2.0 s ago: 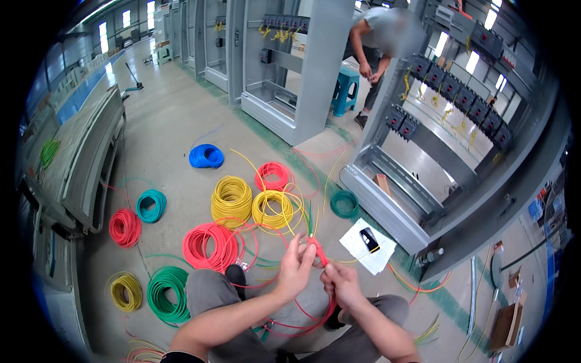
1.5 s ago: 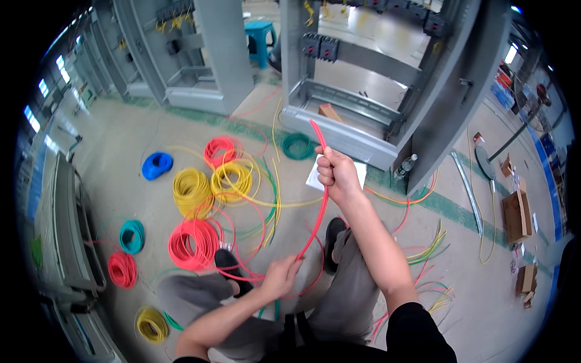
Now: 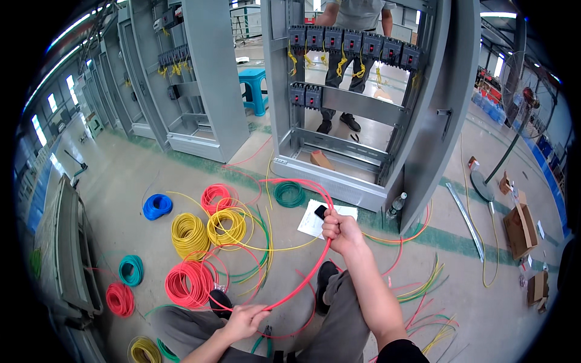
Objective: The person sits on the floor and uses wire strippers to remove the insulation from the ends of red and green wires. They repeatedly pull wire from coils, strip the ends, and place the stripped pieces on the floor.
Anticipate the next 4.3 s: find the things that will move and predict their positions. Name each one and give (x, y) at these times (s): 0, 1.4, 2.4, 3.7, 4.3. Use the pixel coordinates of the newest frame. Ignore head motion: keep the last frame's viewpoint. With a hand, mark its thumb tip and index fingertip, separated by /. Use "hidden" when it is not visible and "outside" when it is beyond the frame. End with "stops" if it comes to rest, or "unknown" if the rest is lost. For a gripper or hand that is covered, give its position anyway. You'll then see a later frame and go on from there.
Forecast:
green-handled wire cutters: (264, 340) (264, 340) (263, 341) (273, 308) (237, 272)
bunch of red wire lengths: (329, 240) (329, 230) (355, 235) (325, 235) (337, 224)
left hand: (266, 312)/(268, 309) (308, 271)/(304, 274) (274, 348)/(262, 341) (251, 303)/(261, 297) (245, 284)/(255, 263)
right hand: (332, 209)/(329, 212) (339, 202)/(333, 210) (361, 220)/(353, 225) (332, 217)/(325, 222) (340, 206)/(335, 211)

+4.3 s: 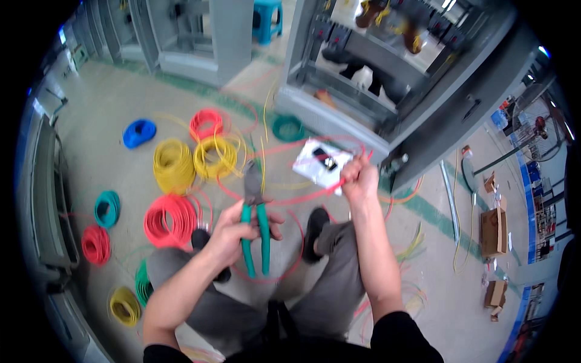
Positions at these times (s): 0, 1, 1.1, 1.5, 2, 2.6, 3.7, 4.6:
green-handled wire cutters: (254, 218) (307, 224) (309, 223) (303, 230) (264, 300) hidden (273, 296) (273, 296)
bunch of red wire lengths: (356, 171) (342, 164) (342, 166) (342, 166) (352, 169) (324, 195) (303, 249) (280, 275)
left hand: (258, 233)/(270, 205) (313, 224)/(302, 197) (314, 224)/(302, 197) (308, 237)/(298, 212) (274, 302)/(274, 298) (273, 248)/(280, 235) (282, 268)/(283, 262) (256, 288)/(256, 285)
right hand: (361, 153)/(357, 157) (350, 151)/(342, 155) (351, 151)/(343, 156) (351, 150)/(341, 155) (357, 155)/(347, 164) (327, 183)/(309, 195) (314, 228)/(308, 227) (290, 214)/(294, 213)

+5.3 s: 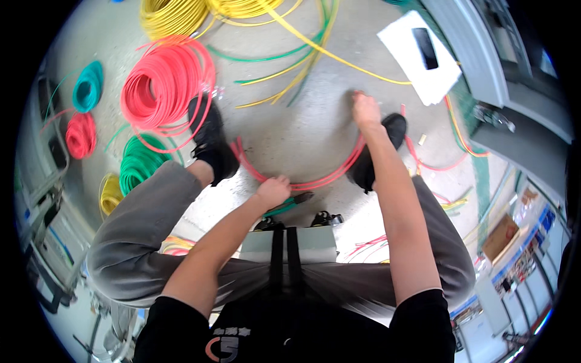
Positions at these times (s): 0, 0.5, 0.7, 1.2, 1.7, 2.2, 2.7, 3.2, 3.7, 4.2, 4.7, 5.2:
bunch of red wire lengths: (313, 184) (495, 328) (513, 301) (464, 239) (471, 232) stops
bunch of red wire lengths: (434, 168) (434, 168) (434, 168) (434, 168) (427, 171) (493, 173) hidden (502, 262) hidden (329, 257) outside (418, 266)
left hand: (283, 195)/(281, 191) (383, 211)/(382, 204) (499, 273)/(505, 264) (248, 150)/(264, 138) (249, 174)/(249, 167) (271, 192)/(275, 182) (166, 133)/(165, 129) (133, 135)/(131, 133) outside unknown
right hand: (357, 97)/(357, 99) (564, 200)/(559, 185) (530, 281)/(526, 268) (431, 189)/(425, 185) (423, 161)/(421, 164) (484, 173)/(485, 164) unknown

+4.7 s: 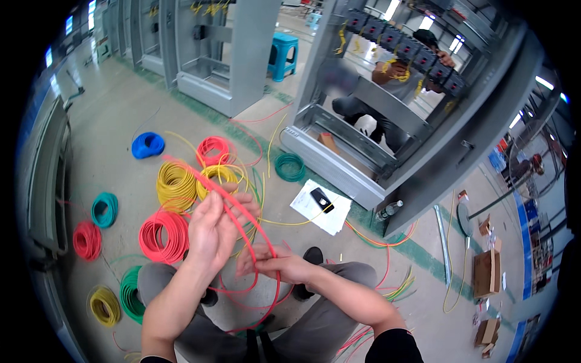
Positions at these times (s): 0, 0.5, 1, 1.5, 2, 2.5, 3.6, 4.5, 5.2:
bunch of red wire lengths: (254, 231) (239, 216) (236, 217) (235, 210) (239, 207) (267, 201) (306, 182) (312, 206) (355, 221)
left hand: (215, 194)/(235, 187) (234, 195)/(247, 193) (210, 180)/(226, 174) (202, 173)/(219, 168) (202, 169)/(218, 170) (245, 179)/(252, 179) (295, 221)/(293, 235) (279, 253)/(275, 263) (259, 333)/(253, 325)
right hand: (260, 271)/(241, 261) (264, 236)/(254, 231) (257, 222)/(246, 221) (257, 216)/(244, 222) (260, 212)/(247, 218) (284, 192)/(280, 198) (308, 173)/(296, 181) (317, 179)/(300, 186) (366, 199)/(354, 210)

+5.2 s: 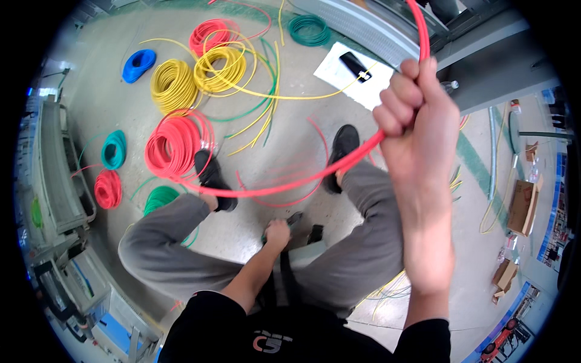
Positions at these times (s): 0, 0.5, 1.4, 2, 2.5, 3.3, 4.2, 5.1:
green-handled wire cutters: (283, 226) (311, 201) (313, 154) (301, 161) (308, 178) (275, 213) stops
bunch of red wire lengths: (413, 95) (403, 48) (398, 27) (386, 25) (426, 1) (395, 28) (384, 26) hidden
left hand: (287, 233)/(281, 224) (311, 211)/(304, 202) (329, 170)/(310, 129) (319, 145)/(321, 149) (306, 193)/(299, 192) (271, 230)/(270, 225) (286, 167)/(287, 163) (277, 110)/(279, 102)
right hand: (432, 57)/(411, 73) (412, 44)/(395, 54) (405, 35)/(388, 42) (386, 41)/(362, 51) (412, 40)/(383, 53) (385, 52)/(362, 65) (374, 58)/(353, 76) outside

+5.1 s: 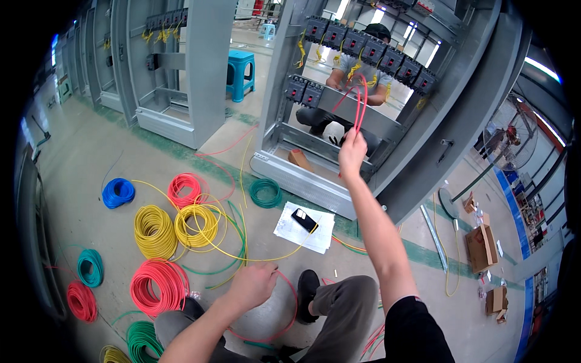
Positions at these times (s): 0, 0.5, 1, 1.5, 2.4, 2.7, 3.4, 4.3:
bunch of red wire lengths: (361, 104) (351, 84) (349, 75) (355, 73) (361, 74) (372, 67) outside (382, 40)
left hand: (275, 275)/(273, 269) (259, 272)/(258, 265) (257, 268)/(255, 262) (260, 271)/(258, 265) (262, 272)/(260, 265) (262, 269)/(260, 263) (260, 266)/(258, 261) (260, 272)/(256, 267)
right hand: (354, 128)/(347, 138) (350, 91)/(347, 99) (348, 79)/(351, 87) (354, 77)/(358, 84) (361, 79)/(362, 86) (369, 74)/(369, 83) outside/(423, 7) (384, 44)/(388, 50)

